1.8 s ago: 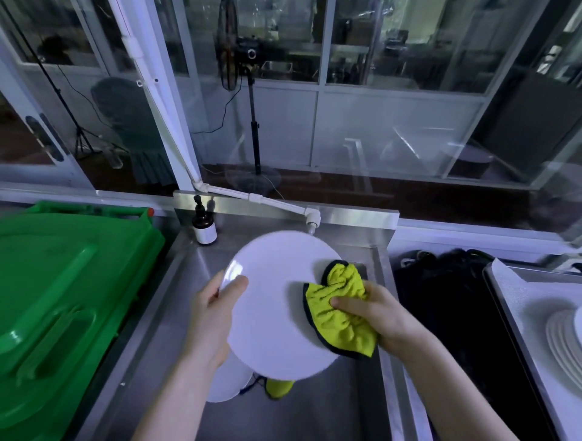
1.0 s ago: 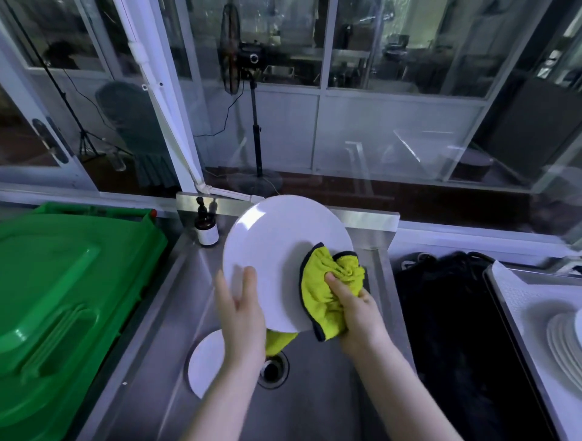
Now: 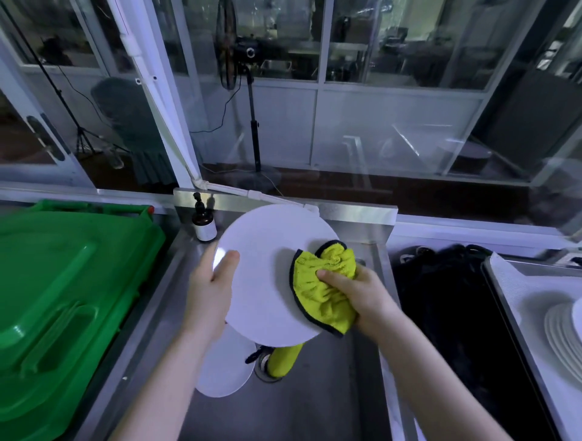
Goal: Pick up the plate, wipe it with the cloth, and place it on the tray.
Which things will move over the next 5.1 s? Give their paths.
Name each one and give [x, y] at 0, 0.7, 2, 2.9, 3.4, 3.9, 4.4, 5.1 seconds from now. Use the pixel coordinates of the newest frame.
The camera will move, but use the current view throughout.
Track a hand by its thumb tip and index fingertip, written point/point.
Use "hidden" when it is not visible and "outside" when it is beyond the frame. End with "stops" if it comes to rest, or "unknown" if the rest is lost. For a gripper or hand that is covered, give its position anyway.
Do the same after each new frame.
white round plate: [278, 275] [284, 261] [285, 302] [281, 281] [274, 295] [271, 272] [270, 306] [276, 288]
yellow cloth with dark trim: [324, 288] [323, 284] [322, 278] [324, 274] [321, 279] [314, 293] [300, 269] [324, 274]
left hand: [236, 250]/[242, 235] [242, 248]/[245, 252] [265, 245]/[265, 247] [232, 239]/[238, 235] [261, 244]/[258, 248] [218, 255]/[224, 247] [276, 250]/[263, 251] [249, 246]/[250, 244]
right hand: [317, 276]/[317, 268] [318, 275]/[317, 272] [313, 267]/[316, 259] [318, 259]/[319, 255] [309, 272]/[312, 263] [311, 279]/[308, 276] [285, 262]/[289, 252] [312, 267]/[315, 259]

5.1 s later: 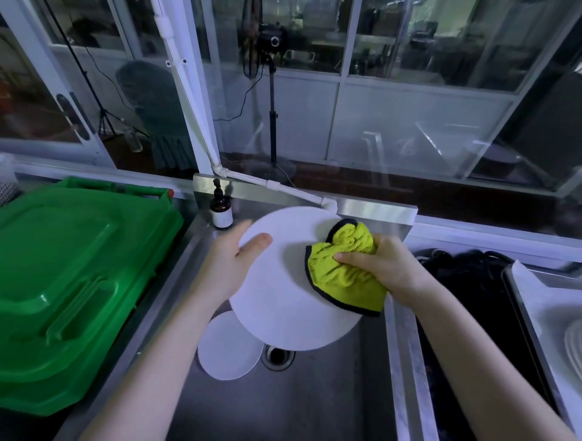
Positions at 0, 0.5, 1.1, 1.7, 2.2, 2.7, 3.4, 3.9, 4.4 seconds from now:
white round plate: [296, 278] [290, 277] [273, 287] [277, 288] [270, 286] [264, 277] [236, 242] [245, 251] [269, 266]
yellow cloth with dark trim: [346, 268] [315, 280] [321, 281] [284, 219] [286, 217] [296, 220] [289, 258] [280, 275] [303, 275]
left hand: [272, 234]/[272, 233] [268, 237]/[269, 252] [257, 269]/[266, 263] [259, 279]/[269, 258] [240, 271]/[255, 257] [229, 259]/[242, 248] [204, 230]/[221, 225] [210, 236]/[233, 233] [246, 253]/[268, 247]
right hand: [333, 260]/[336, 252] [320, 284]/[324, 267] [325, 269]/[331, 262] [299, 248]/[275, 219] [306, 244]/[282, 216] [302, 245]/[297, 217] [290, 295]/[293, 259] [282, 311]/[271, 280] [271, 263]/[270, 233]

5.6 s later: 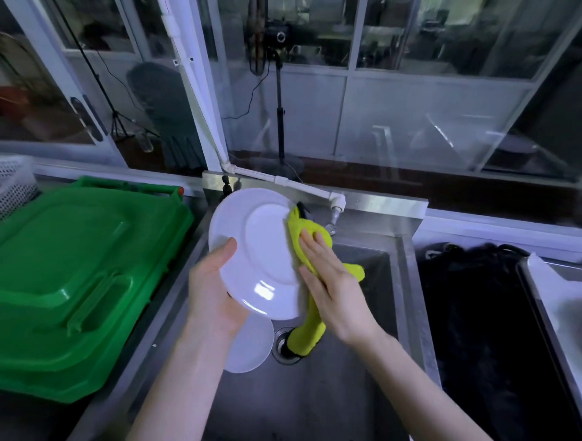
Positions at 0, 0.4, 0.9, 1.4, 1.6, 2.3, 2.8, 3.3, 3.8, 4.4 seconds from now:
white round plate: [264, 254] [281, 254] [288, 252] [369, 253] [420, 266] [573, 320] outside outside outside outside
yellow cloth with dark trim: [314, 268] [310, 275] [366, 337] [374, 314] [428, 341] outside outside outside outside outside
left hand: [236, 241]/[257, 232] [256, 243]/[276, 237] [243, 230]/[248, 217] [278, 205]/[281, 210] [318, 246]/[307, 217] [437, 282]/[442, 273] outside outside outside outside
right hand: [305, 266]/[302, 237] [291, 253]/[288, 224] [360, 286]/[353, 256] [391, 255]/[385, 260] [420, 254]/[445, 286] outside outside outside outside outside

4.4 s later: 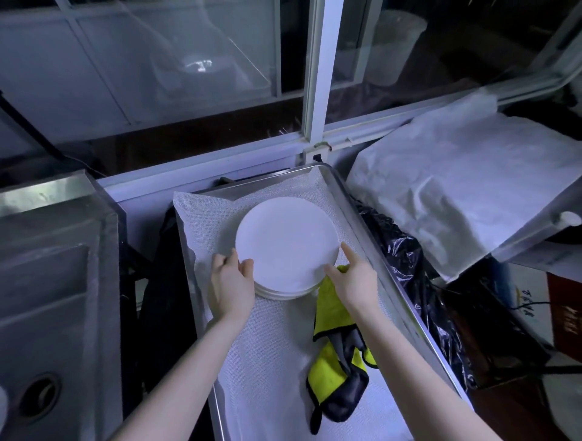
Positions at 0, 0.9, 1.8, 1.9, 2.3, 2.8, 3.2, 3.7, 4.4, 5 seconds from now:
white round plate: [286, 245] [332, 208] stops
yellow cloth with dark trim: [340, 341] outside outside outside outside outside outside outside outside outside
white round plate: [3, 406] [3, 406] [3, 406] [3, 406] outside [11, 425] [16, 430] outside outside outside
left hand: [245, 261]/[241, 270] outside outside outside outside outside outside outside outside outside
right hand: [329, 264]/[340, 239] outside outside outside outside outside outside outside outside outside

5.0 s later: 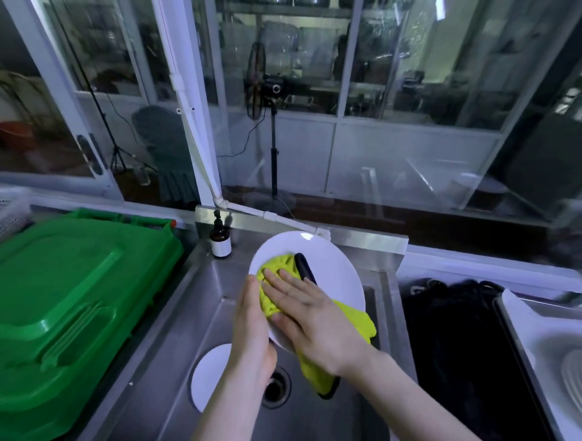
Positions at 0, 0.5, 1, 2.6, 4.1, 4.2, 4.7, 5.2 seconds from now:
yellow cloth with dark trim: [309, 314] [318, 302] [318, 278] [312, 334] [345, 281] [345, 288] [345, 294] [344, 327]
white round plate: [307, 289] [303, 285] [289, 290] [292, 296] [303, 316] [295, 304] [301, 329] [294, 315]
left hand: [251, 276]/[274, 274] [243, 260]/[267, 263] [227, 266]/[251, 270] [227, 281]/[259, 283] [242, 279]/[256, 302] [235, 274]/[256, 293] [248, 278]/[264, 297] [244, 272]/[258, 290]
right hand: [273, 312]/[260, 279] [265, 300]/[252, 268] [286, 257]/[284, 229] [268, 336]/[251, 312] [328, 274]/[332, 262] [327, 279]/[332, 270] [322, 286]/[323, 274] [326, 314]/[330, 301]

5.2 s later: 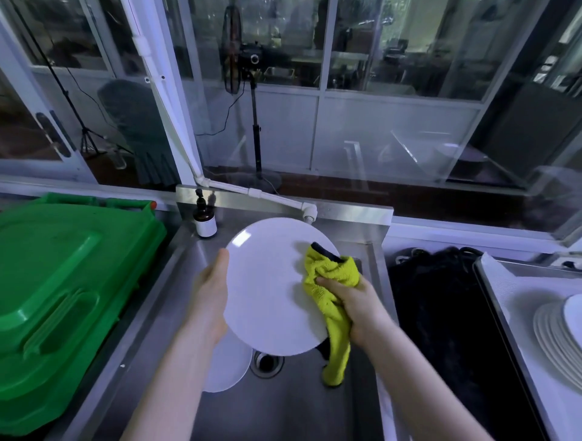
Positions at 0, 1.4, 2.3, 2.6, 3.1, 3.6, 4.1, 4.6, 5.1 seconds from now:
yellow cloth with dark trim: [332, 296] [322, 284] [331, 278] [327, 255] [329, 279] [323, 285] [329, 256] [322, 290] [334, 267]
white round plate: [283, 286] [281, 255] [283, 253] [290, 292] [273, 287] [287, 251] [287, 288] [273, 270] [282, 245]
left hand: [229, 247]/[245, 265] [238, 244]/[239, 237] [247, 244]/[241, 234] [258, 253]/[260, 240] [248, 249]/[252, 237] [253, 254]/[242, 247] [256, 251]/[259, 236] [238, 248]/[240, 240] [220, 249]/[228, 250]
right hand: [314, 284]/[318, 271] [310, 270]/[320, 258] [318, 262]/[324, 251] [310, 254]/[307, 238] [310, 271]/[311, 254] [317, 262]/[320, 256] [308, 251]/[308, 233] [305, 277]/[310, 265] [321, 247]/[324, 238]

